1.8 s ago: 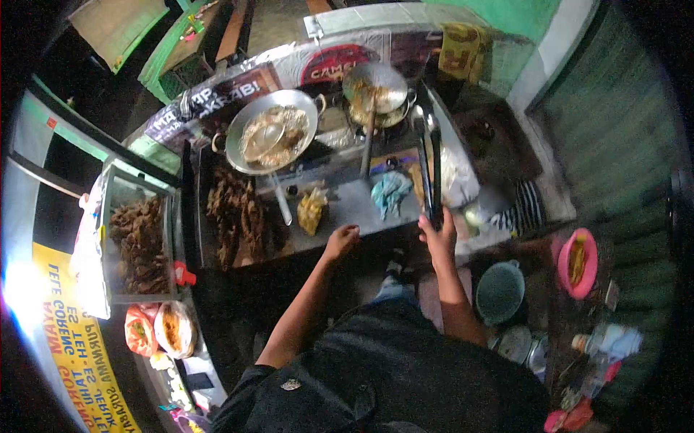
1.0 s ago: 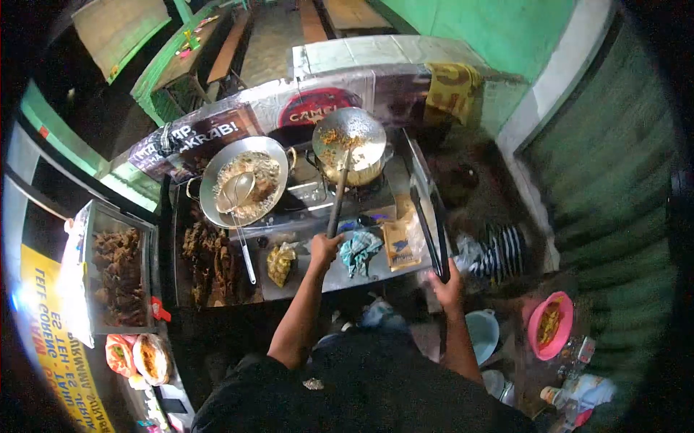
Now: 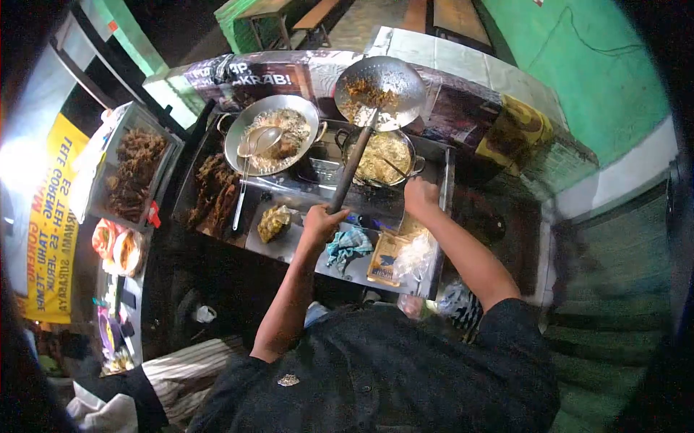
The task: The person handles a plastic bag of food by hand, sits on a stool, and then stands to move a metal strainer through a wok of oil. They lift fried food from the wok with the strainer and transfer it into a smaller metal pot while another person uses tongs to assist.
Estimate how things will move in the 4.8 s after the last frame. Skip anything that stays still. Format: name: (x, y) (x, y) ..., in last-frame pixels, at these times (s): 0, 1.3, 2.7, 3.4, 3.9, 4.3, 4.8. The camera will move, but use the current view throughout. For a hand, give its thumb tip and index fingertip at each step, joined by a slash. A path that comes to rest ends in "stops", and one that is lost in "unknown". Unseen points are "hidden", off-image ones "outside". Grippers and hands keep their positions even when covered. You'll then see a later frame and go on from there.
black metal tongs: (399, 171) (394, 172) (394, 188) (373, 200) (393, 182) (390, 187) (404, 171)
large perforated skimmer with wooden handle: (375, 108) (354, 109) (350, 115) (360, 113) (353, 110) (364, 112) (373, 108)
left hand: (349, 212)/(341, 221) (333, 226)/(324, 235) (322, 231)/(315, 237) (322, 230)/(315, 236) (319, 228)/(311, 235) (328, 223)/(317, 230) (334, 219)/(324, 228)
right hand: (413, 196)/(416, 186) (409, 189)/(415, 196) (400, 200)/(402, 204) (377, 210)/(376, 216) (390, 203)/(396, 212) (383, 196)/(389, 203) (416, 193)/(426, 192)

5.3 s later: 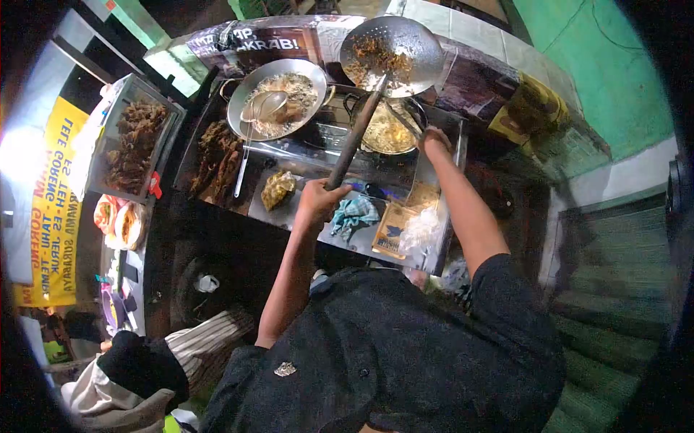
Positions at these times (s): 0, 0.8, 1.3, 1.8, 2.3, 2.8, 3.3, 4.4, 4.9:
black metal tongs: (408, 120) (426, 127) (445, 131) (421, 125) (403, 127) (409, 122) (398, 116) (213, 134) hidden
large perforated skimmer with wooden handle: (387, 71) (386, 78) (388, 104) (391, 111) (390, 113) (390, 119) stops
left hand: (351, 188)/(342, 196) (363, 185)/(356, 192) (357, 190)/(348, 196) (344, 190)/(337, 193) (340, 183)/(331, 190) (275, 298)/(279, 301) (282, 329)/(288, 333) (210, 330)/(215, 330) (190, 314)/(193, 313)
right hand: (422, 137)/(425, 138) (430, 152)/(438, 148) (441, 161)/(455, 155) (419, 158)/(431, 150) (401, 159)/(414, 149) (410, 159)/(420, 145) (401, 150)/(414, 139) (212, 152)/(217, 146) (212, 155)/(216, 149)

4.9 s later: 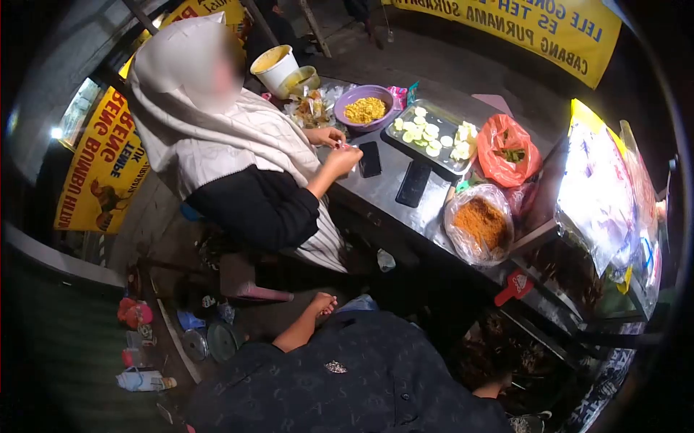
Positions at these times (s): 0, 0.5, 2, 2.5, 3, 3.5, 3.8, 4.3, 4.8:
left hand: (336, 296)/(336, 303) (341, 293)/(340, 298) (344, 342)/(341, 341) (333, 330)/(331, 326) (336, 327)/(334, 327) (312, 302)/(309, 303) (345, 318)/(342, 322) (389, 322)/(385, 321) (386, 295)/(381, 296)
right hand: (504, 369)/(508, 372) (463, 339)/(464, 343) (326, 405)/(326, 404) (319, 411)/(320, 409) (326, 404)/(329, 405) outside outside outside outside

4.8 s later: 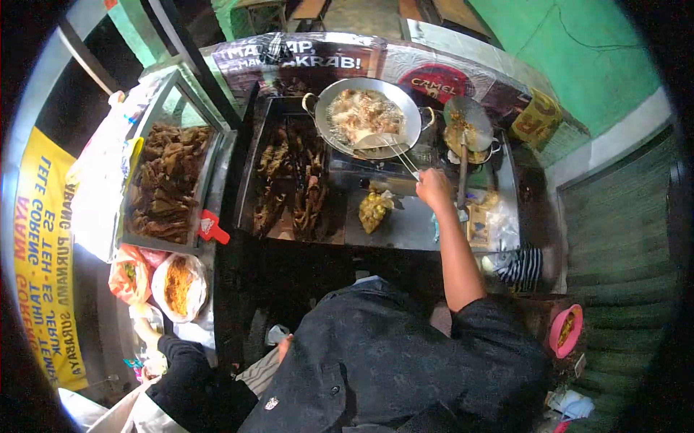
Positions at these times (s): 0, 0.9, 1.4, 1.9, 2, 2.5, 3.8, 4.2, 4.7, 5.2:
wire mesh strainer with metal handle: (380, 143) (369, 101) (375, 109) (377, 120) (374, 115) (376, 119) (370, 126) hidden hidden hidden
left hand: (290, 329)/(296, 332) (293, 333)/(299, 335) (302, 338)/(308, 339) (297, 329)/(303, 330) (295, 329)/(302, 330) (298, 333)/(304, 334) (309, 361)/(316, 362) (317, 372)/(322, 370) (424, 368)/(421, 365) (449, 384)/(443, 384)
right hand: (419, 184)/(422, 181) (389, 138)/(393, 134) (407, 152)/(409, 142) (407, 172)/(411, 159) (405, 163)/(409, 152) (414, 169)/(419, 166) (367, 191)/(385, 176) (309, 287)/(297, 281) (305, 318)/(305, 311) (337, 399)/(333, 393)

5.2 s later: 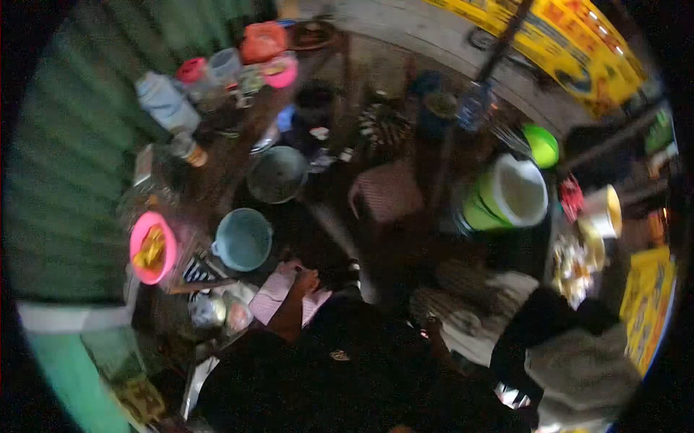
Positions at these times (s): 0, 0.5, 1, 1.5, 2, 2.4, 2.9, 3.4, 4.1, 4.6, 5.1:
clear plastic bag of yellow food: (276, 68) (276, 68) (276, 68) (278, 70) (242, 41) (203, 52) (177, 84) (149, 143) (148, 187) (166, 158) (170, 120)
left hand: (306, 275)/(313, 273) (299, 278)/(303, 280) (299, 279)/(305, 281) (259, 243)/(264, 242) (257, 162)/(257, 164) (214, 51)/(201, 56) (191, 82)/(179, 87) (167, 134)/(148, 147) (171, 166)/(145, 182) (184, 146)/(162, 161) (167, 119)/(154, 128)
right hand: (425, 317)/(425, 323) (416, 238)/(418, 245) (314, 68)/(309, 71) (279, 58)/(280, 58) (244, 26)/(240, 27) (201, 31)/(197, 33) (168, 57)/(162, 60) (127, 118)/(123, 125) (120, 161)/(115, 167) (140, 124)/(134, 129) (152, 97)/(146, 103)

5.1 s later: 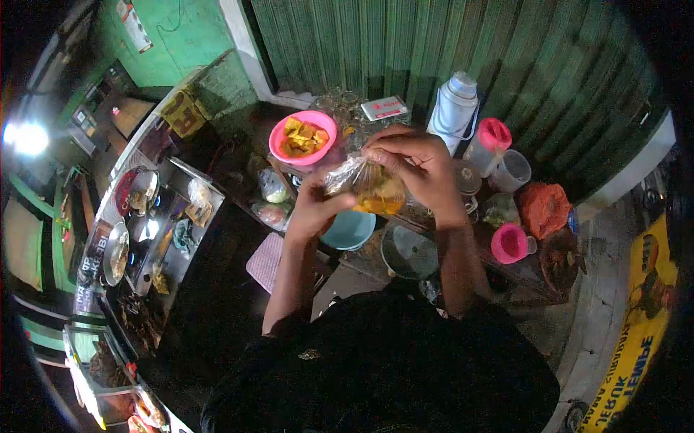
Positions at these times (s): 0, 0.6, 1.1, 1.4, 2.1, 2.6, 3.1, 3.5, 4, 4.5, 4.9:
clear plastic bag of yellow food: (369, 186) (379, 177) (378, 166) (375, 161) (374, 178) (429, 261) (396, 235) (376, 206) (381, 209) (374, 201) (377, 193)
left hand: (354, 193)/(349, 170) (361, 160)/(371, 162) (370, 151)/(373, 151) (385, 173)/(382, 161) (376, 187)/(370, 170) (389, 231)/(402, 205) (372, 230)/(395, 211) (372, 193)/(372, 179) (377, 200)/(363, 179) (384, 209)/(375, 173) (386, 202)/(374, 164)
right hand: (379, 157)/(370, 150) (396, 222)/(402, 137) (389, 196)/(394, 152) (388, 181)/(392, 148) (385, 191)/(387, 160) (429, 287)/(413, 263) (401, 233)/(401, 204) (382, 252)/(379, 180) (399, 246)/(395, 186) (387, 236)/(392, 185) (386, 225)/(390, 180)

